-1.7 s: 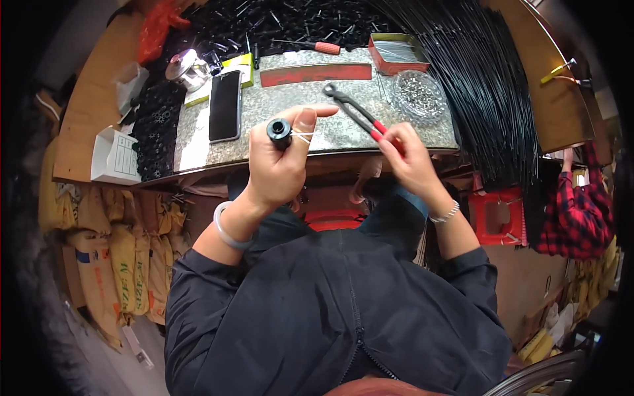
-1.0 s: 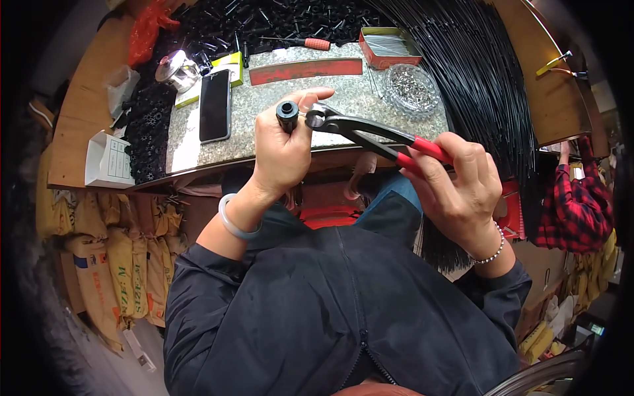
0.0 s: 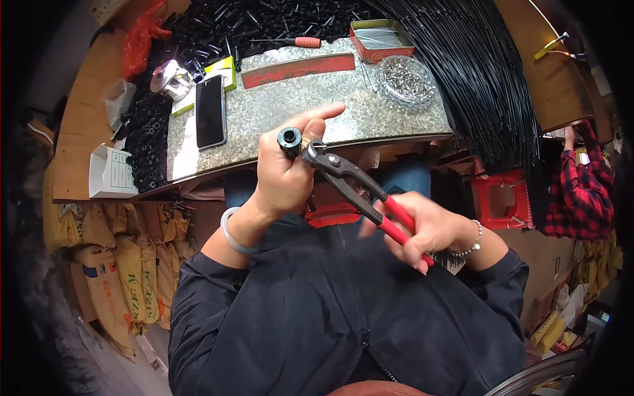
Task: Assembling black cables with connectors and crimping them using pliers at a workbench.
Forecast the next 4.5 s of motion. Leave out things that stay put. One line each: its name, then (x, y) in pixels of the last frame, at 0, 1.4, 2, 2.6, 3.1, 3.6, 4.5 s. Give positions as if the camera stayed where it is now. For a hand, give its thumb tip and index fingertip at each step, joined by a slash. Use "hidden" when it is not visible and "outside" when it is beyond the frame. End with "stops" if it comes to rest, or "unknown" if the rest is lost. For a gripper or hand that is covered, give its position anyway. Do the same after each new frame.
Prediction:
red-handled pliers: (365, 196) (388, 78) (342, 210) (369, 189) (367, 188) (335, 234) (350, 104)
black rib assembly with round connector: (290, 143) (274, 152) (315, 149) (302, 160) (302, 156) (297, 155) (269, 145)
left hand: (323, 120)/(336, 108) (308, 127)/(317, 112) (343, 129)/(354, 118) (337, 137)/(346, 145) (338, 133)/(352, 138) (330, 133)/(345, 116) (299, 117)/(316, 102)
right hand: (395, 269)/(367, 235) (417, 90)/(417, 88) (346, 162)/(353, 148) (347, 134)/(353, 127) (359, 133)/(363, 126) (312, 172)/(318, 155) (364, 151)/(343, 120)

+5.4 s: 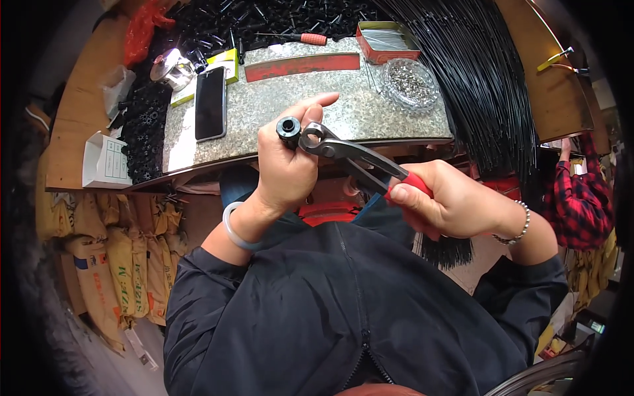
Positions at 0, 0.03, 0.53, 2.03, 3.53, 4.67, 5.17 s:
red-handled pliers: (371, 166) (370, 165) (374, 162) (379, 117) stops
black rib assembly with round connector: (289, 133) (288, 131) (290, 130) (372, 48) hidden hidden hidden
left hand: (321, 107)/(332, 94) (321, 106)/(332, 93) (329, 111)/(340, 105) (290, 159)/(280, 118) (252, 211)/(251, 217) (276, 192)/(270, 200) (283, 188)/(277, 194)
right hand: (391, 200)/(381, 196) (388, 201)/(378, 199) (394, 188)/(409, 196) (530, 227)/(567, 209) (386, 185)/(401, 151) (495, 74)/(503, 73) (512, 71)/(514, 73)

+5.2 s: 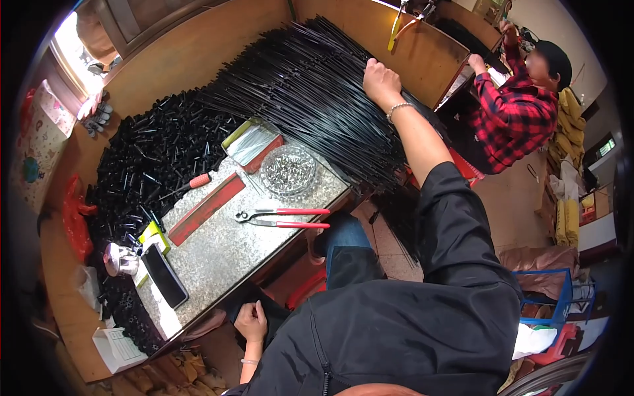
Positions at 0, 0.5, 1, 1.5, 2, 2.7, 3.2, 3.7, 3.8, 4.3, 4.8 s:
bundle of loose black ribs: (365, 77) (379, 63) (385, 60) (341, 71) (230, 176) (161, 215) (146, 219) (178, 242) (181, 244) (201, 234) (219, 214)
single black rib: hidden hidden hidden hidden hidden hidden (268, 67) (379, 35) hidden hidden hidden
right hand: (370, 74)/(373, 73) (384, 60)/(393, 60) (379, 61)/(388, 68) (335, 78)/(343, 86) (250, 224)/(243, 207) (357, 245)/(344, 236) (433, 147)/(424, 146) (386, 22)/(387, 20) (386, 46)/(385, 45) (322, 191)/(294, 181) (321, 263)/(323, 282)

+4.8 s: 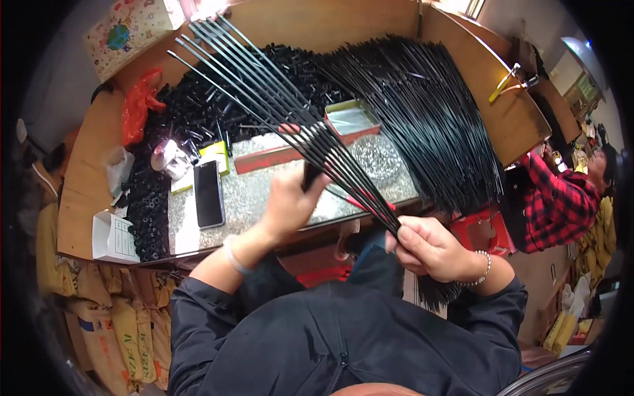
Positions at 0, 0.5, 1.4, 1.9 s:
bundle of loose black ribs: (322, 153) (278, 185) (303, 216) (303, 217)
left hand: (326, 176)/(329, 168) (254, 146)/(257, 120) (305, 233)/(339, 224) (305, 230)/(339, 224)
right hand: (401, 232)/(389, 253) (330, 244)/(330, 244) (350, 127)/(353, 122) (345, 117)/(345, 115)

